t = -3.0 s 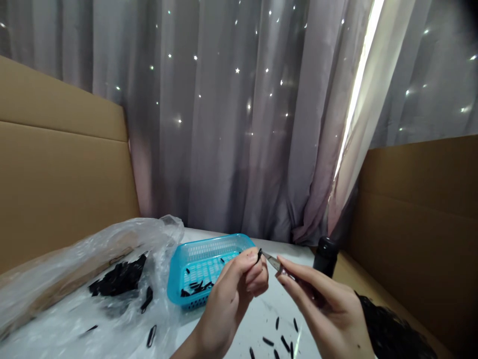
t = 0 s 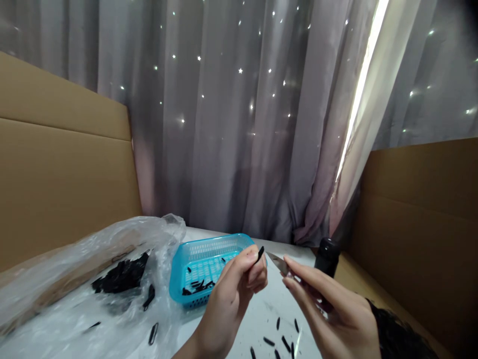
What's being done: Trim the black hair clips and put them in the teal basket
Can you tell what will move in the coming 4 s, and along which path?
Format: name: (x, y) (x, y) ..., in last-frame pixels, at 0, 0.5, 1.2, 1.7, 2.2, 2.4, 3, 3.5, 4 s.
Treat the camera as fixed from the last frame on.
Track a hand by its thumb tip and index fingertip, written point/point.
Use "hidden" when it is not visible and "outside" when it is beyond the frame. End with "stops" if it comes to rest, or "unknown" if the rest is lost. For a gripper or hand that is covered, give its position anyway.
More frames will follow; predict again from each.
pink thread snips: (297, 279) (296, 281) (301, 273) (298, 272) (288, 291) (290, 279) (290, 280) (289, 283) hidden
black hair clip: (260, 254) (267, 265) (268, 262) (261, 249) hidden hidden hidden hidden hidden
left hand: (261, 249)/(248, 280) (268, 259)/(256, 286) (267, 263)/(255, 293) (258, 250)/(252, 275) (229, 261)/(227, 256) (245, 295)/(246, 292) (269, 307)/(260, 323) (269, 309)/(258, 325) (269, 305)/(260, 315)
right hand: (288, 282)/(283, 264) (283, 286)/(280, 263) (292, 276)/(290, 254) (288, 276)/(283, 260) (282, 284)/(285, 285) (285, 279)/(286, 275) (287, 275)/(289, 271) (285, 277)/(287, 271) unknown

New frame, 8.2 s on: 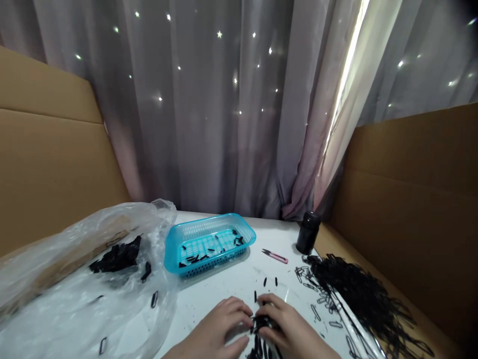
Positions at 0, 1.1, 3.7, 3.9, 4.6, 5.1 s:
black tweezers: hidden (267, 316) hidden (277, 316) (274, 324) (274, 319)
left hand: (244, 342)/(256, 333) (244, 338)/(255, 326) (246, 341)/(248, 347) (246, 338)/(250, 344) (248, 330)/(253, 320) (250, 321)/(253, 321)
right hand: (261, 329)/(252, 319) (256, 324)/(255, 310) unknown

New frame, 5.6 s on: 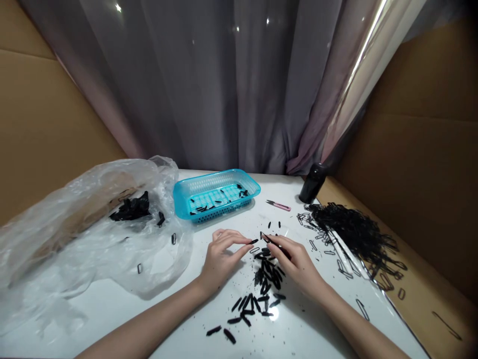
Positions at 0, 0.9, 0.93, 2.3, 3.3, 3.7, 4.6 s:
teal plastic basket: (216, 194) (216, 194) (217, 195) (231, 208) stops
black tweezers: (279, 247) (288, 239) (289, 239) (266, 248) (283, 245) (277, 240) hidden
black hair clip: hidden hidden hidden (244, 247) (249, 238) (227, 222) hidden
left hand: (254, 246)/(252, 247) (218, 216)/(221, 211) (219, 217)/(222, 212) (248, 250)/(254, 248) (246, 245)/(251, 237) (232, 224)/(232, 221) (248, 246)/(252, 247)
right hand: (269, 245)/(261, 240) (277, 236)/(271, 232) (278, 234)/(273, 231) (261, 254)/(252, 247) (271, 243)/(264, 236) (271, 239)/(266, 232) (268, 235)/(267, 228)

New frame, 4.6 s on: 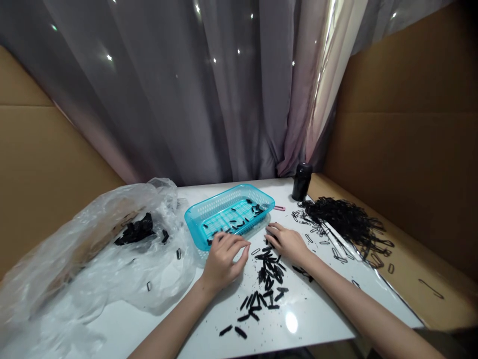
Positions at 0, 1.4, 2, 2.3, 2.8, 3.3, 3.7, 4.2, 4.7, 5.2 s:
black tweezers: hidden (273, 239) (287, 225) (284, 227) (285, 226) (279, 235) (277, 234) (275, 235) (274, 237) (269, 242)
black hair clip: hidden (257, 241) (250, 244) (250, 244) (249, 241) (248, 240) (247, 239) hidden hidden hidden
black hair clip: hidden hidden hidden hidden (273, 227) (258, 240) (257, 240) (255, 242) stops
right hand: (267, 236)/(266, 230) (261, 242)/(259, 240) (275, 224)/(278, 224) (275, 230)/(278, 227) (274, 226)/(276, 225) (262, 238)/(264, 242) (260, 237)/(263, 243) (259, 239)/(262, 244) (258, 242)/(260, 246) (254, 249)/(257, 252)

